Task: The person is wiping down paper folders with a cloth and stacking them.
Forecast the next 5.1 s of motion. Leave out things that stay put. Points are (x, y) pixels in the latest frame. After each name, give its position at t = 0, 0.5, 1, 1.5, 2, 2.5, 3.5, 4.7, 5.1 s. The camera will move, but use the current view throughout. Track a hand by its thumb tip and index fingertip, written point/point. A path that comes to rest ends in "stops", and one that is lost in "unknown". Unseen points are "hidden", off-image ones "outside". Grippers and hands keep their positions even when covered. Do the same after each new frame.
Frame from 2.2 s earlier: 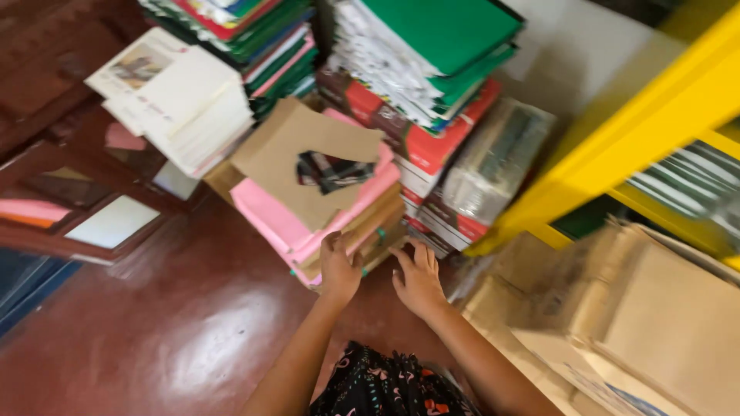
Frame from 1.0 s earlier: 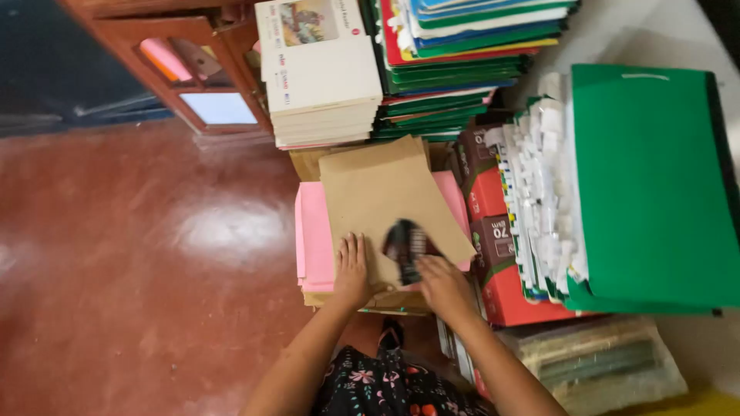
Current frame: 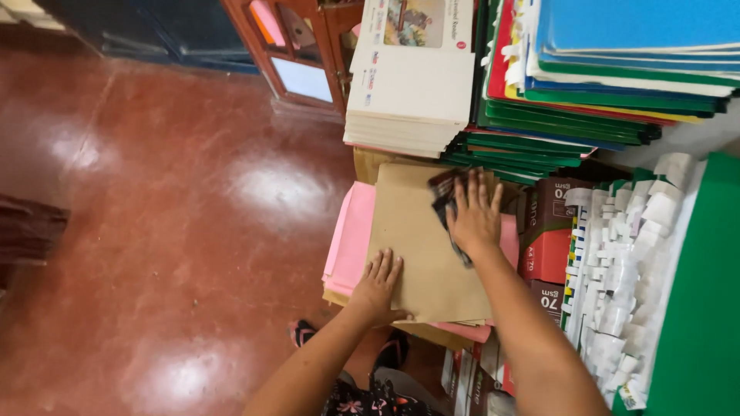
dark plaid cloth: (453, 208) (444, 257) (419, 330) (503, 364) (501, 379) (367, 279) (449, 240) outside outside
brown paper folder: (425, 243) (425, 243) (425, 243) (433, 255) (452, 237) (431, 257) (421, 258) (435, 415) outside
left hand: (410, 322)/(398, 259) (413, 333)/(391, 252) (410, 339)/(412, 263) (422, 320)/(445, 305) (363, 253)/(365, 234) (362, 275)/(365, 265) (353, 281)/(353, 266) (354, 338)/(371, 326) outside
right hand: (444, 209)/(455, 186) (439, 268)/(440, 241) (426, 323)/(423, 315) (539, 362)/(524, 354) (533, 386)/(535, 366) (366, 304)/(370, 275) (440, 266)/(447, 243) outside outside

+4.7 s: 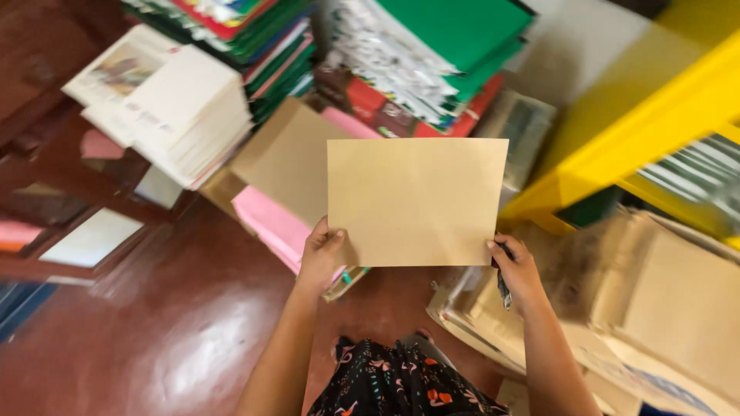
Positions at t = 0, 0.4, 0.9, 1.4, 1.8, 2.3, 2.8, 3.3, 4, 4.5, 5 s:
dark plaid cloth: (504, 272) (619, 321) outside outside outside (631, 280) (438, 246) (358, 190) (311, 132) (280, 197) (335, 169)
brown paper folder: (416, 202) (526, 217) (692, 289) (693, 290) (706, 288) (712, 311) (712, 311) hidden hidden hidden hidden
left hand: (338, 235)/(337, 217) (453, 235)/(451, 216) (635, 285)/(617, 259) (639, 286)/(630, 254) (644, 282)/(634, 248) (547, 279)/(534, 250) (388, 258)/(377, 236) (323, 247)/(311, 230) (354, 221)/(306, 200) (355, 224)/(294, 207) (357, 230)/(296, 209)
right hand: (485, 246)/(488, 239) (608, 286)/(610, 283) outside outside outside (634, 302)/(628, 273) (449, 271)/(434, 244) (370, 212)/(353, 188) (324, 157)/(311, 133) (310, 203)/(285, 200) (359, 187)/(340, 169)

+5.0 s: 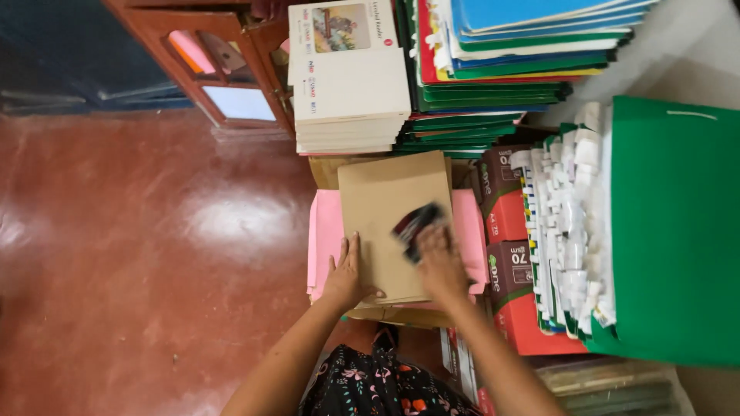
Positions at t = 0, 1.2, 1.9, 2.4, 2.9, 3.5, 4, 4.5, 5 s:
dark plaid cloth: (419, 230) (500, 330) (342, 254) (400, 179) (419, 198) (415, 254) (430, 270) stops
brown paper folder: (395, 226) (447, 233) (396, 230) (384, 228) (384, 225) (340, 210) (388, 351) outside outside
left hand: (380, 297)/(355, 235) (400, 272)/(406, 261) (336, 262)/(337, 249) (342, 264)/(338, 254) (329, 258)/(328, 247) (249, 229)/(253, 221) (296, 295)/(311, 306) (375, 413)/(387, 411) outside
right hand: (421, 263)/(422, 234) (519, 345)/(518, 335) (352, 282)/(351, 251) (397, 203)/(399, 179) (417, 227)/(415, 201) (404, 287)/(423, 259) (413, 391)/(475, 394) outside outside

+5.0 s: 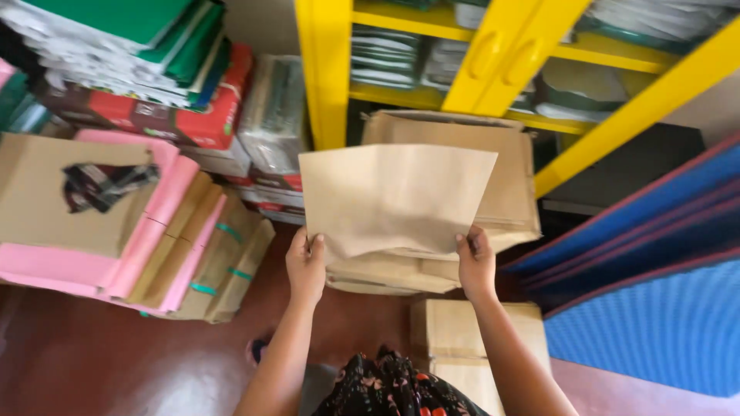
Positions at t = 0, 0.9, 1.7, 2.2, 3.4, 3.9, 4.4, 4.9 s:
dark plaid cloth: (104, 185) (104, 185) (104, 185) (104, 185) (96, 195) (65, 164) (54, 242) (152, 156)
brown paper folder: (395, 199) (462, 178) (455, 176) stops
left hand: (322, 236)/(319, 225) (399, 202)/(392, 183) (379, 219)/(365, 197) (297, 250)/(282, 227) (148, 238)/(80, 236) (150, 243)/(80, 243) (139, 246)/(53, 255) (151, 220)/(78, 228)
right hand: (459, 236)/(461, 228) (530, 201)/(537, 196) (465, 223)/(476, 196) (349, 269)/(340, 240) (129, 218)/(99, 207) (102, 186)/(79, 173) (102, 248)/(73, 252) (173, 161)/(161, 158)

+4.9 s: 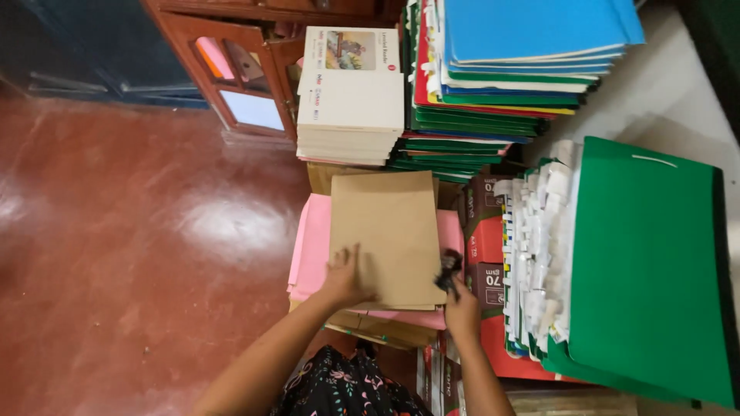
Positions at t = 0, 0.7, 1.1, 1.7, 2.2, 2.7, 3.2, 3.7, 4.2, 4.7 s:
dark plaid cloth: (449, 272) (443, 334) (446, 344) (343, 248) (401, 198) (325, 242) (465, 281) outside outside outside
brown paper folder: (385, 237) (386, 236) (441, 240) (373, 249) (373, 250) (381, 254) (392, 227) (414, 347) outside outside
left hand: (376, 303)/(358, 243) (381, 299)/(398, 286) (382, 279)/(391, 263) (322, 255)/(322, 246) (322, 259)/(325, 255) (315, 268)/(318, 265) (309, 235)/(317, 225) (328, 299)/(346, 296) outside outside
right hand: (449, 292)/(450, 276) (454, 342)/(459, 332) (461, 356)/(469, 343) (357, 276)/(363, 256) (390, 221)/(397, 202) (330, 261)/(320, 244) (479, 294)/(481, 281) (409, 411)/(457, 412) outside outside

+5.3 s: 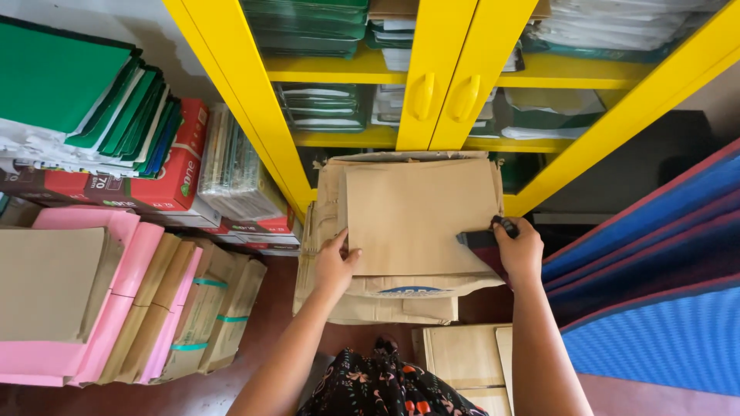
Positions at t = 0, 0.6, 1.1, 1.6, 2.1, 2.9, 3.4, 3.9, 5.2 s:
dark plaid cloth: (488, 245) (488, 237) (391, 250) (213, 297) (71, 328) (33, 272) (3, 333) (158, 222) (20, 358)
brown paper folder: (40, 283) (40, 283) (40, 283) (40, 283) (40, 283) (40, 283) (40, 283) (40, 283) (83, 295)
left hand: (361, 255)/(348, 233) (359, 252)/(344, 230) (310, 256)/(303, 242) (169, 313)/(167, 299) (65, 376)/(46, 361) (99, 326)/(44, 324) (94, 323)/(7, 344) (128, 305)/(83, 287) (70, 356)/(72, 356)
right hand: (494, 228)/(506, 224) (500, 219)/(508, 219) (414, 222)/(403, 230) (216, 267)/(224, 274) (48, 299)/(95, 293) (55, 280)/(33, 267) (34, 329)/outside (162, 225)/(166, 223) (56, 347)/(38, 346)

